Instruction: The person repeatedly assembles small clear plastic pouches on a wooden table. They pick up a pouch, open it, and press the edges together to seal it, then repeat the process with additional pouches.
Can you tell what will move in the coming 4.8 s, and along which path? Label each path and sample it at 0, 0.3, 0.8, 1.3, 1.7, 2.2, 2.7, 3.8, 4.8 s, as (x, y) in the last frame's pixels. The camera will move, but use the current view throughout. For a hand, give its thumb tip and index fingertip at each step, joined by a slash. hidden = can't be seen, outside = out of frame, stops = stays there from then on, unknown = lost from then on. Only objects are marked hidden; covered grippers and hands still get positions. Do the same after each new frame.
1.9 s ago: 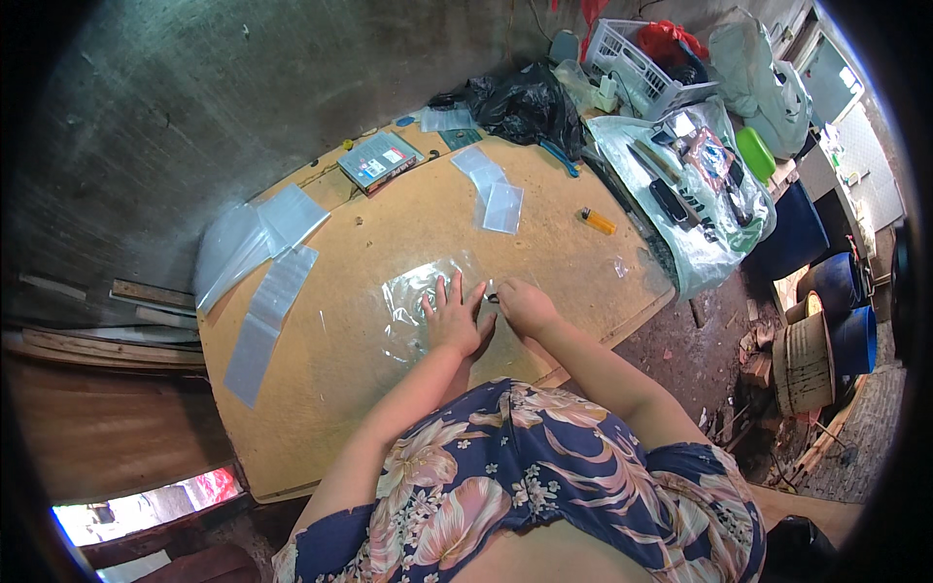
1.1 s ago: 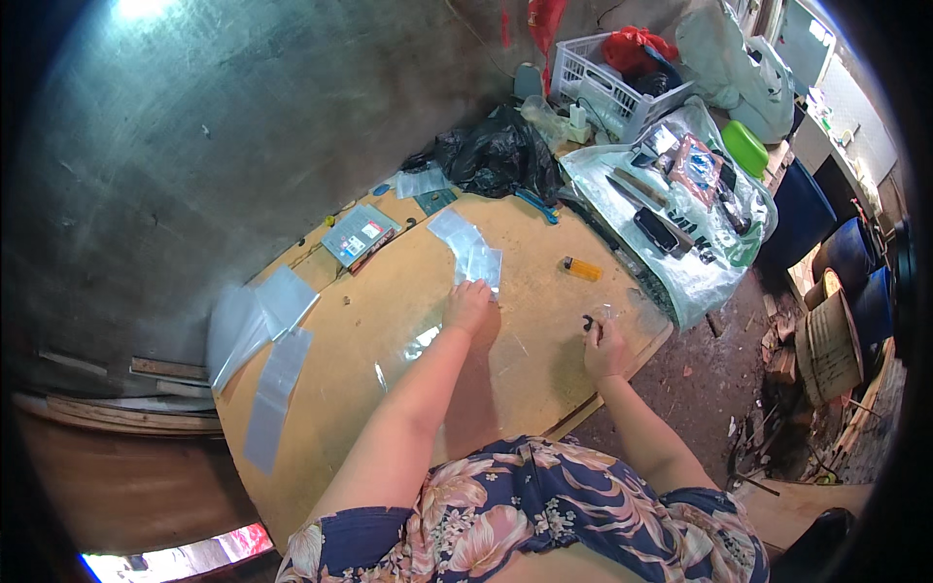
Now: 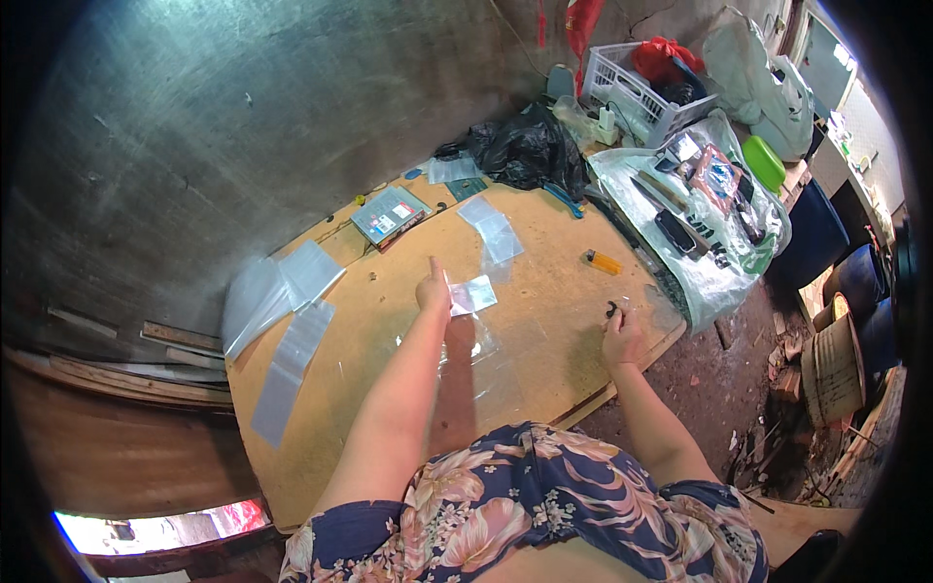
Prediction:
small black cutter: (611, 309) (536, 275) (468, 278) (437, 344) (408, 365) (380, 382) (350, 406) (514, 312) hidden
stack of small clear pouches: (471, 296) (472, 295) (456, 301) (449, 301) stops
clear plastic sheet: (452, 357) (452, 357) (452, 357) (452, 357) (452, 357) (452, 357) (445, 356) (430, 361) (441, 366)
left hand: (438, 257)/(448, 284) (438, 283)/(438, 292) (350, 384)/(350, 384) (330, 426)/(321, 413) (348, 420)/(340, 402) (347, 422)/(345, 403) (346, 422)/(343, 401) (346, 432)/(345, 412) (402, 436)/(400, 433)
right hand: (616, 310)/(615, 311) (541, 278)/(533, 281) (471, 272)/(468, 276) (435, 338)/(429, 337) (412, 360)/(405, 360) (383, 384)/(383, 378) (356, 403)/(354, 402) (516, 310)/(517, 304) (659, 309)/(664, 299)

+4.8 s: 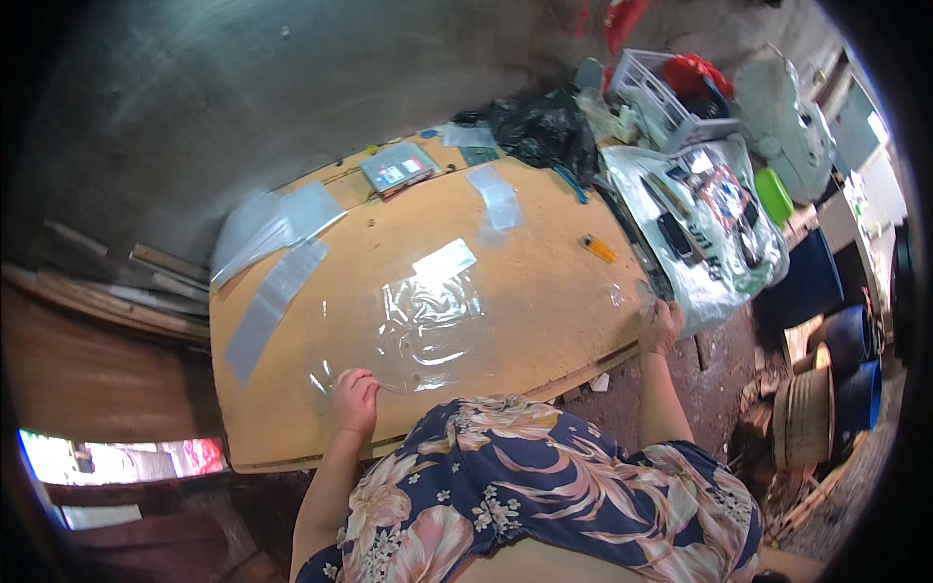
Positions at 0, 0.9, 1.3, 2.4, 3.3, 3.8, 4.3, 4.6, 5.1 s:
stack of long clear plastic bags: (273, 303) (273, 303) (273, 303) (333, 323) (418, 372) (339, 285) (338, 265) stops
clear plastic sheet: (423, 328) (286, 390) (199, 347) (243, 354) stops
clear plastic sheet: hidden hidden hidden hidden hidden (520, 262) (446, 283) (423, 308) (417, 281)
left hand: (374, 387)/(372, 383) (229, 394)/(230, 397) (179, 416)/(173, 408) (325, 368)/(313, 359) (390, 350)/(392, 326) (317, 283)/(305, 277) (424, 292)/(440, 297) (364, 277)/(378, 279) (399, 299)/(400, 295)
right hand: (647, 307)/(653, 298) (309, 377)/(294, 352) (217, 282)/(208, 280) (365, 296)/(367, 295) (393, 353)/(402, 348) (549, 235)/(554, 235) (477, 271)/(471, 271) (460, 288)/(461, 291) (436, 293)/(438, 298)

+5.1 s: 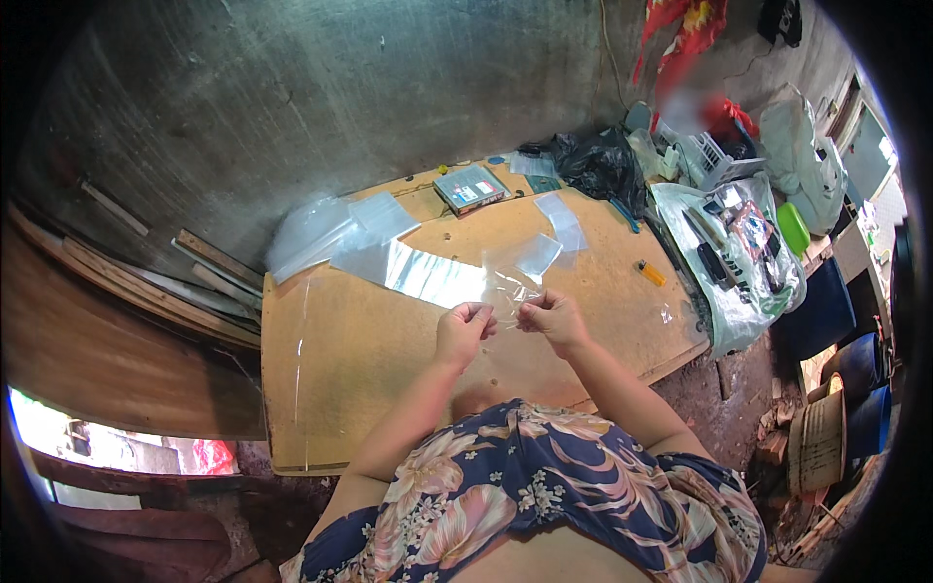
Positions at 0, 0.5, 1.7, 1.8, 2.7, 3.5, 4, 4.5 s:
stack of small clear pouches: (539, 255) (539, 255) (539, 255) (539, 255) (537, 256) (521, 310) (553, 341) (572, 327)
clear plastic sheet: (506, 289) (495, 286) (490, 351) (492, 349) (478, 337) (465, 329) stops
left hand: (487, 304)/(485, 302) (503, 304)/(483, 325) (455, 330)/(446, 319) (446, 334)/(438, 315) (452, 408)/(448, 363) (506, 330)/(508, 316) (545, 324)/(540, 334) (563, 320)/(559, 329)
right hand: (522, 301)/(522, 306) (511, 306)/(521, 296) (565, 334)/(560, 343) (556, 355)/(556, 364) (537, 281)/(539, 260) (536, 317)/(529, 310) (557, 320)/(558, 322) (610, 279)/(606, 280)

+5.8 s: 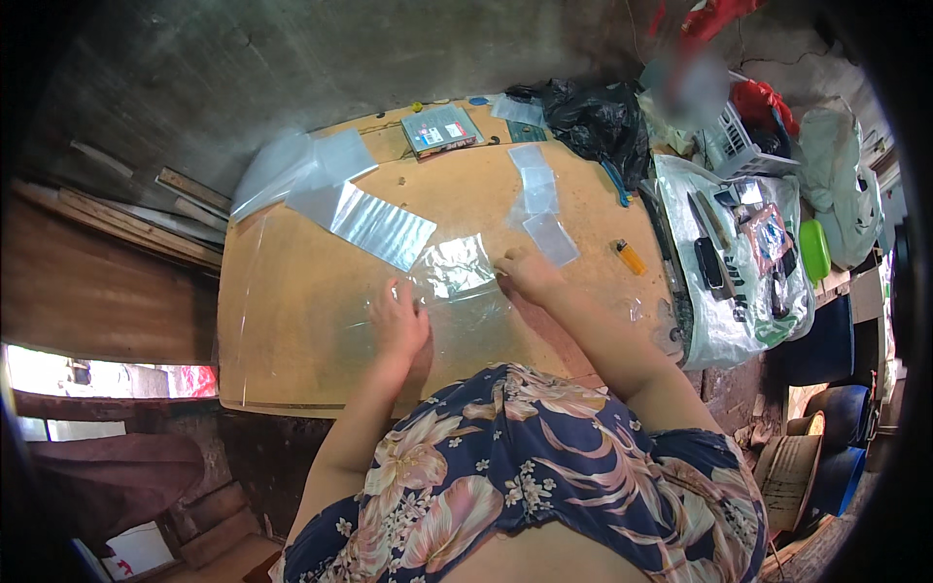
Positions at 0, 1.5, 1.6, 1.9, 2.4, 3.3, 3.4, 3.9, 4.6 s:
small black cutter: (500, 271) hidden hidden (673, 331) (592, 274) (497, 284) (505, 275) (585, 293) (600, 287)
clear plastic sheet: (440, 284) (438, 275) (437, 274) (438, 273) (441, 277) (444, 279) (444, 278) (447, 286) (423, 294)
left hand: (434, 306)/(423, 297) (482, 300)/(479, 275) (481, 300)/(478, 274) (481, 300)/(478, 274) (485, 299)/(481, 273) (486, 300)/(483, 272) (486, 297)/(481, 269) (430, 359)/(414, 322) (324, 375)/(323, 343)
right hand: (506, 280)/(505, 270) (616, 313)/(626, 305) (661, 327)/(674, 323) (667, 331)/(676, 333) (599, 287)/(597, 284) (503, 281)/(506, 279) (515, 274)/(517, 273) (588, 297)/(584, 303) (604, 288)/(600, 293)

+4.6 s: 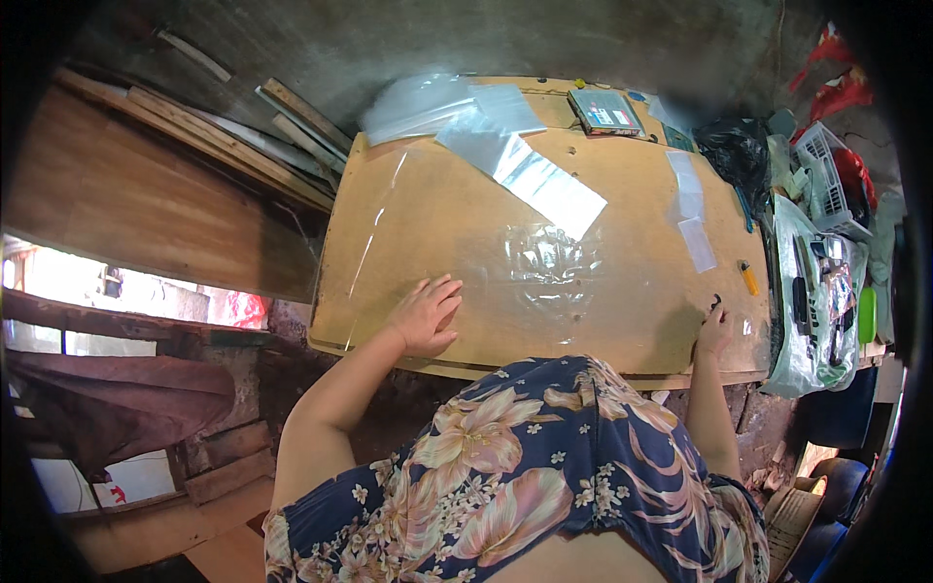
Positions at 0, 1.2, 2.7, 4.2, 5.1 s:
small black cutter: (716, 302) (475, 281) hidden hidden hidden
clear plastic sheet: (536, 271) (514, 267) (592, 266) (369, 230) (394, 213)
left hand: (452, 335)/(458, 299) (448, 328)/(448, 302) (504, 342)/(515, 310) (304, 265)/(304, 244) (426, 276)/(394, 250)
right hand: (719, 304)/(713, 308) (482, 282)/(488, 279) (771, 368)/(775, 366) (421, 158)/(418, 157) (537, 202)/(540, 185)

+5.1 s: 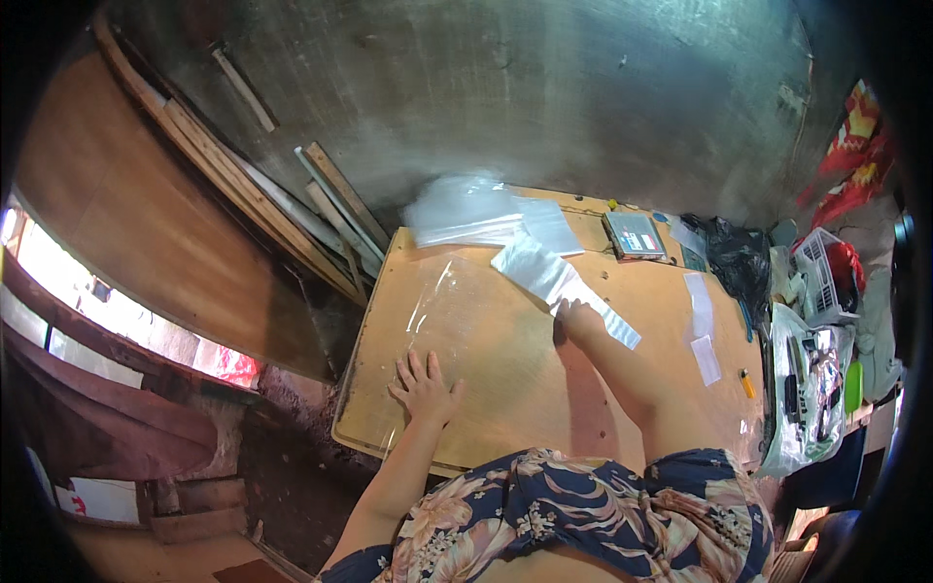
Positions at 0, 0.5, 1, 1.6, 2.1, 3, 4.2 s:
stack of long clear plastic bags: (563, 289) (560, 379) (613, 433) (571, 351) (595, 282) stops
clear plastic sheet: hidden hidden hidden (710, 384) (712, 350) (663, 364) (605, 393)
left hand: (458, 384)/(428, 355) (549, 375)/(535, 360) (607, 392)/(588, 370) (538, 326)/(549, 325) (666, 366)/(662, 367) (628, 358)/(601, 379) (597, 434)/(600, 389)
right hand: (565, 320)/(569, 304) (549, 375)/(547, 367) (598, 405)/(592, 397) (726, 359)/(730, 364) (712, 374)/(715, 358) (693, 363)/(687, 365) (633, 376)/(647, 351)

